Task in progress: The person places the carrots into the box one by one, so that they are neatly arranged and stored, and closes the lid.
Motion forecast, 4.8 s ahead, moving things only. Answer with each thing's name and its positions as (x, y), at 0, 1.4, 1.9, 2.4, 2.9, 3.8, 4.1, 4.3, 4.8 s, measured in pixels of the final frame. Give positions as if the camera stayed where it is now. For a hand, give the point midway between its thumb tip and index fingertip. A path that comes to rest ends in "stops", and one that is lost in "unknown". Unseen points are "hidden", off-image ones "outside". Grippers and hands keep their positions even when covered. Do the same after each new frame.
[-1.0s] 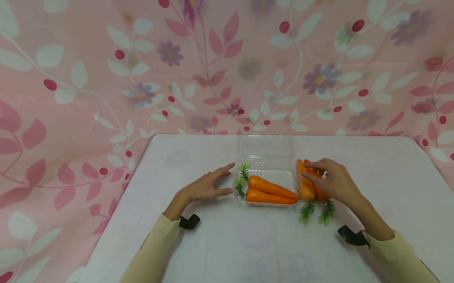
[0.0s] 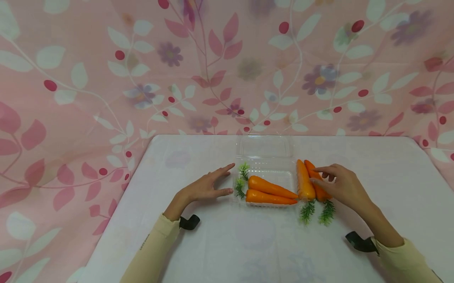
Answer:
orange toy carrot with green leaves: (317, 182) (324, 184) (328, 185) (333, 185) (337, 186) (342, 189) stops
right hand: (313, 179) (323, 186) (327, 189) (334, 189) (341, 187) (343, 187) (343, 185) (344, 182) (344, 177)

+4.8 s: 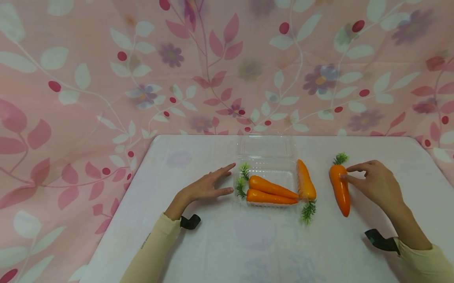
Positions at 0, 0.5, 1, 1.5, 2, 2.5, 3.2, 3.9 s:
orange toy carrot with green leaves: (340, 188) (340, 188) (338, 188) (337, 189) (338, 188) (340, 182) (332, 174) (315, 169)
right hand: (345, 177) (345, 181) (341, 185) (336, 184) (335, 186) (337, 180) (327, 173) (311, 169)

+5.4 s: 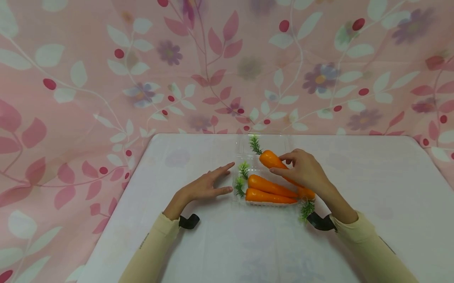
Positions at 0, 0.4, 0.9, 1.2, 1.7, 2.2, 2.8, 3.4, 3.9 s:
orange toy carrot with green leaves: (279, 167) (274, 169) (270, 171) (270, 172) (268, 174) (269, 176) stops
right hand: (274, 167) (268, 170) (265, 175) (265, 175) (267, 175) (271, 178) (276, 173) (289, 169) (297, 169)

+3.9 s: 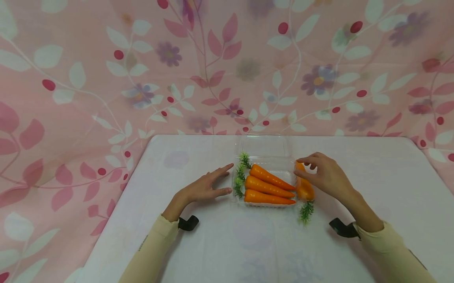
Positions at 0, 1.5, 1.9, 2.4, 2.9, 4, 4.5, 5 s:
yellow-orange toy carrot with green leaves: (304, 184) (304, 183) (306, 188) (312, 189) (319, 188) (324, 188) (331, 188) (330, 187)
right hand: (296, 170) (306, 184) (306, 189) (312, 192) (320, 190) (330, 186) (333, 186) (333, 180)

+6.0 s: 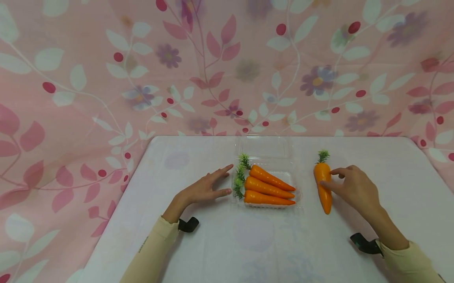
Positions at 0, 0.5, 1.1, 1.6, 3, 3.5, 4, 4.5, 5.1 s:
yellow-orange toy carrot with green leaves: (323, 186) (323, 187) (324, 186) (328, 182) (314, 174) (299, 172) (284, 175) (271, 180) (268, 185)
right hand: (327, 182) (324, 185) (324, 185) (327, 183) (313, 176) (298, 175) (283, 177) (270, 182) (266, 187)

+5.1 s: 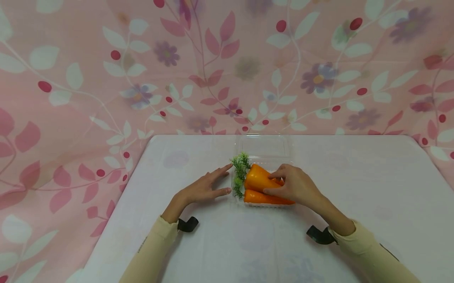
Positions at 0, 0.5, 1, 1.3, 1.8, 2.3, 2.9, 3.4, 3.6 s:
right hand: (266, 187) (265, 191) (268, 192) (272, 188) (288, 169) (293, 149) (293, 142) stops

